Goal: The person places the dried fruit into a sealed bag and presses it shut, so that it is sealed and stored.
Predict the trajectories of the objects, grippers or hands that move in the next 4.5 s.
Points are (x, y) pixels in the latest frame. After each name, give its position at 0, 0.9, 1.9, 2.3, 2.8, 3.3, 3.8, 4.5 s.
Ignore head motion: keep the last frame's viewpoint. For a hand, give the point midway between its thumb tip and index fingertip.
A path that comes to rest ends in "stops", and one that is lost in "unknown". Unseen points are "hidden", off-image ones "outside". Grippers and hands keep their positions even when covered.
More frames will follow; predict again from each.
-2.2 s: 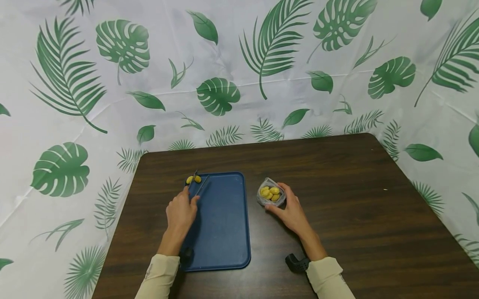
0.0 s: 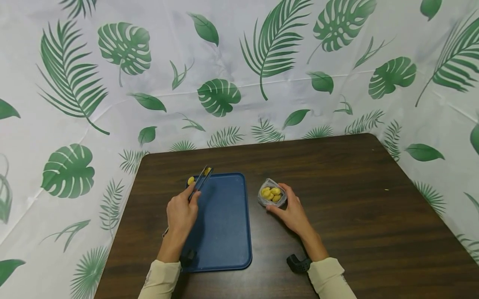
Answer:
metal tongs: (188, 199) (199, 199) (207, 200) (210, 201) (214, 202) (219, 201) (224, 204) (231, 206)
yellow dried fruit: (207, 171) (221, 173) (229, 175) (234, 175) (240, 178) (245, 180) (251, 183) (258, 186)
left hand: (200, 186) (211, 188) (220, 189) (224, 189) (229, 192) (234, 193) (239, 196) (246, 198)

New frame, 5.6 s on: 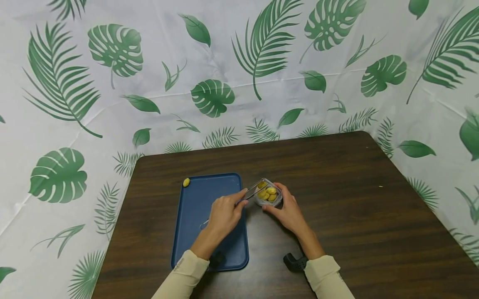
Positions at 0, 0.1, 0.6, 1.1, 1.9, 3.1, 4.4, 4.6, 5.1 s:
metal tongs: (234, 203) (234, 203) (226, 202) (213, 200) (200, 201) (188, 201) (180, 202) stops
left hand: (250, 195) (250, 194) (240, 192) (227, 191) (213, 189) (198, 190) (188, 191) stops

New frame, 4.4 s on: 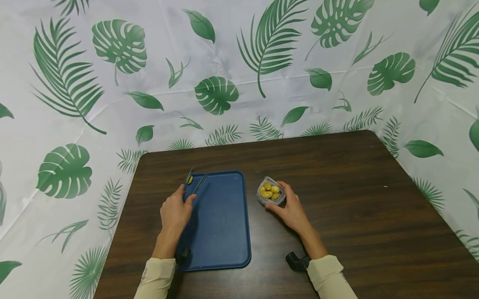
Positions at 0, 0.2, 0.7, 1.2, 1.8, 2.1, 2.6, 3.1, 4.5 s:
yellow dried fruit: (190, 179) (190, 179) (190, 179) (190, 179) (190, 179) (190, 180) (195, 181) (194, 180) (203, 165)

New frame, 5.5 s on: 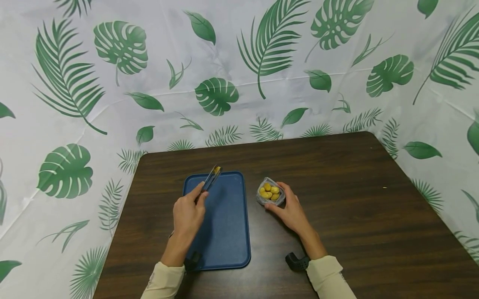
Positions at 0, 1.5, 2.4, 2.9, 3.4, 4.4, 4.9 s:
metal tongs: (196, 199) (214, 203) (227, 206) (235, 206) (240, 207) (230, 202) (222, 203)
yellow dried fruit: (217, 170) (242, 179) (256, 186) (265, 188) (270, 190) hidden hidden
left hand: (208, 186) (229, 193) (244, 197) (251, 199) (257, 199) (246, 192) (233, 190)

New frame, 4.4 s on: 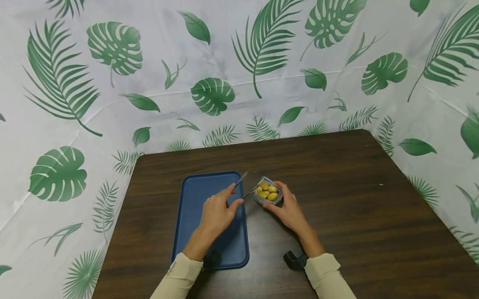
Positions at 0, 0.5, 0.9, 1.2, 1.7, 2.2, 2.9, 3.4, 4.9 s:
metal tongs: (227, 202) (219, 202) (212, 203) (207, 203) (199, 201) (194, 202) (189, 201) (181, 201) (157, 214)
left hand: (242, 191) (230, 189) (224, 190) (219, 192) (210, 194) (203, 194) (204, 193) (191, 191) (167, 205)

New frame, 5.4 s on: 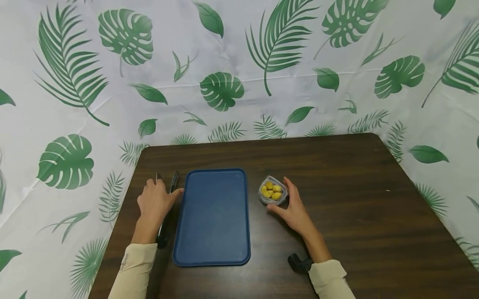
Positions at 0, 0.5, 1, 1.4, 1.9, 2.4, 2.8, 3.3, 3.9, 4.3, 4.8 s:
clear zip bag of yellow dried fruit: (272, 191) (273, 192) (274, 200) (269, 203) (266, 201) (266, 195) (274, 193) (278, 190) (274, 185) (274, 189) (273, 190)
left hand: (178, 187) (265, 178) (268, 194) (262, 196) (257, 191) (254, 184) (266, 183) (264, 175) (259, 173) (260, 174) (259, 167)
right hand: (279, 191) (279, 195) (287, 201) (286, 202) (284, 203) (292, 190) (295, 185) (294, 194) (286, 197) (285, 199) (291, 214)

